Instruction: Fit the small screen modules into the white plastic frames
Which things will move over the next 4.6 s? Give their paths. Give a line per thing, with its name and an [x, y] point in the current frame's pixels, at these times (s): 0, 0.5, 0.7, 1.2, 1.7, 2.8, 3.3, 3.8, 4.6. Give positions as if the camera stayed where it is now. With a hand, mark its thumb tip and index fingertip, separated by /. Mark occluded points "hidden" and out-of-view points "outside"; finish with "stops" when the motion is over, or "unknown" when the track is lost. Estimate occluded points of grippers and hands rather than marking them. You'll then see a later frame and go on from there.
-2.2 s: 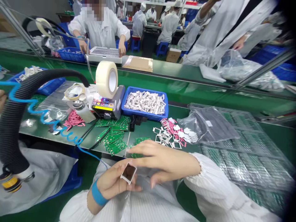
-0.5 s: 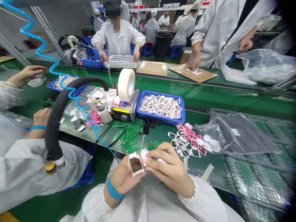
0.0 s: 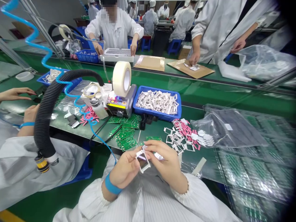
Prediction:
white plastic frame with dark screen: [143, 161] [132, 157] [135, 166] [138, 155] [137, 153] [139, 155] [131, 153] [130, 152] [57, 166]
white backing plate: [145, 150] [142, 152] [149, 160] [143, 155] [138, 151] [139, 154] [131, 151] [130, 151] hidden
pink connector strip: hidden hidden hidden hidden hidden [156, 157] [134, 160] [137, 154] hidden
left hand: [142, 161]/[150, 157] [126, 154]/[138, 154] [130, 162]/[147, 162] [136, 159]/[142, 149] [139, 156]/[142, 148] [134, 155]/[142, 144] [128, 153]/[135, 144] [129, 154]/[130, 138] [62, 164]/[61, 154]
right hand: [147, 151]/[143, 151] [164, 155]/[164, 159] [160, 160]/[152, 150] [154, 153]/[147, 142] [139, 156]/[137, 154] [163, 152]/[161, 156] [140, 154]/[136, 161] [135, 155]/[135, 150] [124, 114]/[123, 116]

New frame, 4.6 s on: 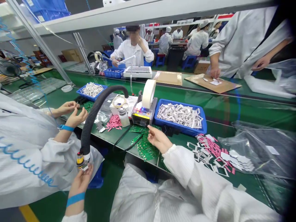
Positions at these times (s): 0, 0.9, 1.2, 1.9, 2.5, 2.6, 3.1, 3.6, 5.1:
white plastic frame with dark screen: [85, 166] [138, 159] [160, 158] [160, 157] [152, 166] [157, 171] [153, 164] [155, 161] [162, 162]
left hand: [88, 165]/[89, 155] [135, 156]/[136, 153] [156, 155]/[159, 149] [157, 156]/[159, 149] [155, 163]/[157, 163] [157, 170]/[159, 170] [151, 159]/[153, 153] [151, 155]/[154, 155] [160, 155]/[161, 151]
right hand: [147, 125]/[145, 126] [166, 160]/[170, 168] [168, 172]/[173, 181] [163, 152]/[166, 158] [149, 178]/[147, 155] [156, 174]/[150, 165] [169, 151]/[175, 152] [175, 152]/[179, 150] [177, 171]/[165, 163]

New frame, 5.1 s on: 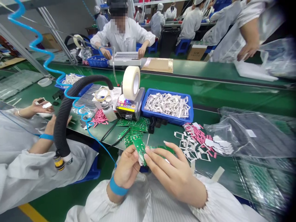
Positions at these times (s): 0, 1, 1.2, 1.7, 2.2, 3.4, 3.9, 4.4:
green circuit board: [140, 148] [200, 93] [203, 91] [220, 98] [220, 98] hidden hidden hidden
white plastic frame: hidden hidden hidden hidden [150, 159] [73, 165] [86, 173] [120, 193]
left hand: [139, 151]/[143, 146] [136, 147]/[134, 143] [135, 147]/[134, 145] [150, 149]/[151, 147] [151, 157]/[153, 151] [70, 166]/[70, 157] unknown
right hand: [155, 167]/[144, 159] [195, 97]/[197, 94] [201, 99]/[201, 100] [199, 129]/[200, 135] [163, 129]/[163, 126] [83, 176]/[86, 174] [70, 160]/[72, 162] [129, 179]/[128, 164]

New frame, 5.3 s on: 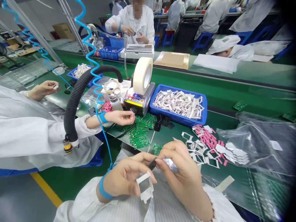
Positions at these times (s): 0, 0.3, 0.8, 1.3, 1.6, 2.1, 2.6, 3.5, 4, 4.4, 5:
white plastic frame: [145, 186] [149, 184] [150, 162] [148, 169] [141, 175] [151, 187] [154, 185] [147, 161] [148, 151] stops
small dark screen module: [152, 165] [154, 164] [157, 154] [163, 162] [159, 167] [159, 166] [159, 165] [160, 158] [158, 156] [149, 149] [149, 149]
left hand: [142, 196]/[159, 184] [146, 188]/[159, 181] [147, 159]/[156, 160] [146, 167]/[158, 170] [136, 169]/[153, 176] [148, 200]/[163, 183] [153, 201]/[165, 182] [143, 155]/[157, 160] [149, 158]/[150, 145] [151, 155]/[146, 146] [146, 146]/[152, 142]
right hand: [159, 157]/[159, 162] [161, 160]/[159, 167] [187, 165]/[186, 169] [157, 172]/[157, 157] [164, 183]/[162, 157] [166, 158]/[165, 163] [165, 156]/[166, 162] [173, 167]/[172, 152] [161, 158]/[164, 154] [151, 154]/[157, 151] [201, 131]/[201, 133]

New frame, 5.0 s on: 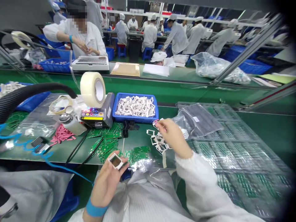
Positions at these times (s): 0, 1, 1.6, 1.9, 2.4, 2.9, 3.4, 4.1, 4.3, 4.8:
white plastic frame: [116, 162] [115, 171] [115, 183] [122, 173] [119, 166] [119, 186] [120, 188] [127, 186] [131, 181] [125, 174]
small dark screen module: [116, 161] [115, 170] [115, 182] [121, 172] [119, 166] [119, 185] hidden hidden hidden hidden
white backing plate: hidden [167, 115] [123, 166] [125, 160] [127, 156] [133, 177] [123, 184] [127, 187] [131, 182] [125, 174]
left hand: [112, 160]/[118, 152] [109, 172]/[121, 162] [110, 186]/[122, 175] [119, 176]/[128, 164] [116, 166]/[126, 159] [112, 185]/[129, 180] [115, 179]/[129, 185] [122, 184]/[135, 177] [125, 179]/[137, 172] [120, 173]/[132, 163]
right hand: [154, 125]/[155, 127] [164, 116]/[165, 116] [124, 163]/[117, 159] [128, 158]/[121, 156] [152, 159]/[155, 163] [138, 180]/[127, 172] [128, 191]/[121, 188] [155, 155]/[147, 151] [163, 127]/[164, 130] [163, 128]/[163, 129]

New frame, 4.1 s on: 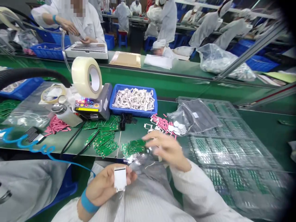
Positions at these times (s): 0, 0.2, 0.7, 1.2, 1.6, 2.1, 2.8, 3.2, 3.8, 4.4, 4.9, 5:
white plastic frame: [120, 178] [124, 174] [119, 166] [109, 164] [102, 164] [98, 173] [77, 161] [21, 196] [62, 169] [82, 162] [90, 171] [91, 172]
small dark screen module: hidden hidden hidden hidden hidden hidden hidden [21, 196] [62, 168] [82, 163] hidden hidden
white backing plate: [120, 179] [124, 175] [119, 167] [109, 166] [102, 165] [98, 174] hidden hidden hidden hidden hidden hidden
pink connector strip: hidden hidden [163, 120] [108, 156] [101, 157] [99, 163] hidden hidden hidden hidden hidden hidden
left hand: [116, 177]/[129, 170] [118, 172]/[132, 165] [114, 165]/[127, 156] [104, 162]/[117, 152] [100, 163]/[110, 159] [94, 169]/[108, 169] [74, 169]/[73, 159] [15, 200]/[10, 190] [61, 171]/[57, 165] [79, 165]/[83, 153] [88, 160]/[89, 155] [91, 166]/[95, 160]
right hand: [151, 149]/[143, 145] [161, 121]/[163, 124] [161, 122]/[161, 123] [118, 151]/[118, 153] [108, 153]/[106, 158] [99, 165]/[94, 158] [75, 159]/[79, 152] [97, 116]/[97, 117] [59, 171]/[68, 170] [87, 155]/[90, 160] [84, 182]/[76, 162] [89, 184]/[84, 164]

